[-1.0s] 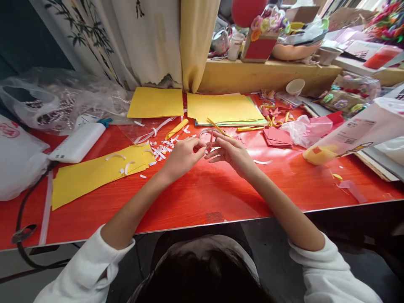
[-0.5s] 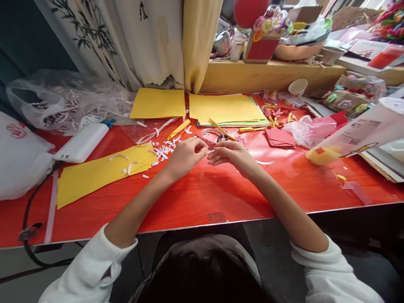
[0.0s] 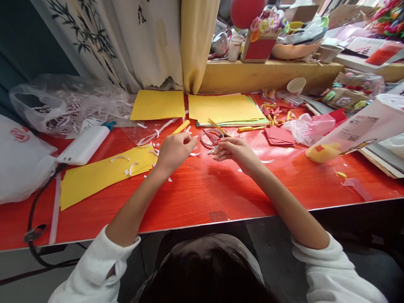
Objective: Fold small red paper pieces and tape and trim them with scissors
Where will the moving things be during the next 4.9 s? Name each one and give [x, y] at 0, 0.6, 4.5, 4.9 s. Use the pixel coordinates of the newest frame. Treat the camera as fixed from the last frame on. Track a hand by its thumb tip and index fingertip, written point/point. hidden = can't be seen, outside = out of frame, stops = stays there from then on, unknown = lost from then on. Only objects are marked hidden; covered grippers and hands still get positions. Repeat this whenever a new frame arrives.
small red paper square: [218, 141] [231, 117] [245, 142] [188, 138]
left hand: [195, 138]/[191, 148] [188, 136]/[190, 137] [235, 133]/[234, 139] [183, 136]/[182, 138]
right hand: [220, 144]/[218, 145] [239, 128]/[236, 129] unknown

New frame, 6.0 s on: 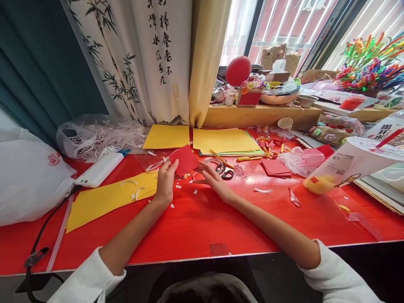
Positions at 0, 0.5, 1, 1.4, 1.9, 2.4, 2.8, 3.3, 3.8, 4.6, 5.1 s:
small red paper square: [184, 161] [203, 172] [211, 172] [209, 173] [207, 181] [207, 183] [207, 183] [207, 184] [207, 186] [207, 185] [207, 190]
left hand: [180, 161]/[182, 160] [196, 173]/[200, 163] [199, 184]/[210, 167] [205, 187]/[208, 168] [200, 172]/[200, 167] [203, 175]/[199, 175] [203, 175]/[198, 176] [202, 175]/[198, 176] [203, 175]/[196, 180] [202, 175]/[196, 178] [204, 181]/[198, 187]
right hand: [203, 171]/[197, 164] [208, 166]/[202, 169] [211, 164]/[205, 164] [216, 155]/[202, 164] [207, 171]/[204, 176] [205, 173]/[210, 180] [205, 173]/[206, 180] [205, 173]/[203, 180] [205, 173]/[203, 181] [205, 173]/[205, 180] [203, 176]/[201, 176]

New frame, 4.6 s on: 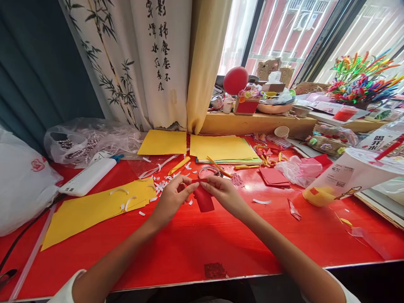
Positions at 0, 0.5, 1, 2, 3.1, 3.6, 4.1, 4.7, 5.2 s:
small red paper square: [203, 197] [202, 202] [204, 207] [199, 209] [203, 204] [211, 191] [200, 192] [201, 193] [202, 195]
left hand: [197, 185]/[192, 189] [199, 192]/[194, 198] [201, 196]/[197, 201] [202, 194]/[199, 195] [204, 194]/[201, 198] [203, 196]/[198, 202] [204, 199]/[202, 185] [206, 193]/[208, 188] [203, 192]/[211, 193]
right hand: [201, 184]/[201, 191] [199, 187]/[197, 186] [200, 190]/[202, 193] [196, 189]/[203, 196] [202, 187]/[207, 195] [213, 176]/[213, 183] [206, 183]/[203, 179] [207, 185]/[199, 175] [208, 186]/[199, 176]

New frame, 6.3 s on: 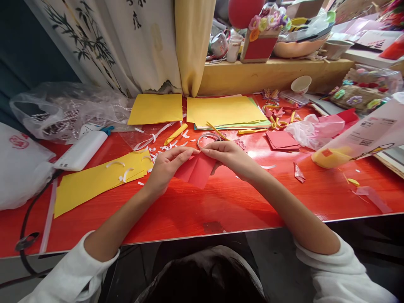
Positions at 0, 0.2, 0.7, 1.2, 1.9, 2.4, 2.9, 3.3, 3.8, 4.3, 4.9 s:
left hand: [191, 151]/[197, 152] [195, 154]/[196, 151] [193, 152]/[197, 155] [198, 159]/[198, 156] [197, 157]/[198, 159] [196, 157]/[197, 158] [197, 159]/[197, 158] [197, 159]/[197, 159] [195, 157]/[193, 160] stops
right hand: [201, 150]/[199, 158] [200, 149]/[199, 158] [197, 152]/[202, 163] [197, 153]/[200, 162] [198, 154]/[202, 161] [197, 154]/[200, 161] [198, 155]/[202, 164] [199, 155]/[203, 162] [208, 136]/[199, 152] [196, 153]/[194, 160] [191, 161]/[197, 166]

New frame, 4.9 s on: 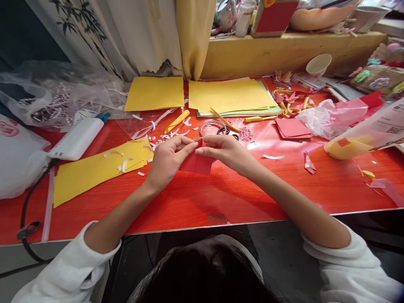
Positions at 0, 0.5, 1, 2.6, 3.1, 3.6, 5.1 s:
small red paper square: [198, 159] [199, 162] [204, 169] [199, 165] [200, 167] [200, 169] [200, 157]
left hand: [199, 144]/[198, 148] [203, 146]/[200, 150] [205, 149]/[203, 155] [202, 148]/[197, 154] [202, 149]/[198, 156] stops
right hand: [195, 149]/[201, 155] [194, 152]/[211, 157] [194, 159]/[215, 160] unknown

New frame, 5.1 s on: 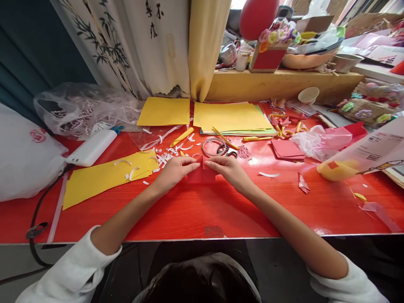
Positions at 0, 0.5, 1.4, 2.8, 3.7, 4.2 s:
small red paper square: [201, 171] [203, 174] [202, 182] [201, 185] [196, 175] [203, 171]
left hand: [202, 164]/[201, 169] [203, 166]/[203, 170] [204, 164]/[200, 171] [204, 168]/[201, 172] [199, 158]/[195, 164] [201, 163]/[200, 168]
right hand: [206, 162]/[202, 166] [207, 164]/[205, 170] [202, 169]/[206, 176] [201, 172]/[216, 179] [208, 166]/[207, 170] [209, 164]/[207, 168]

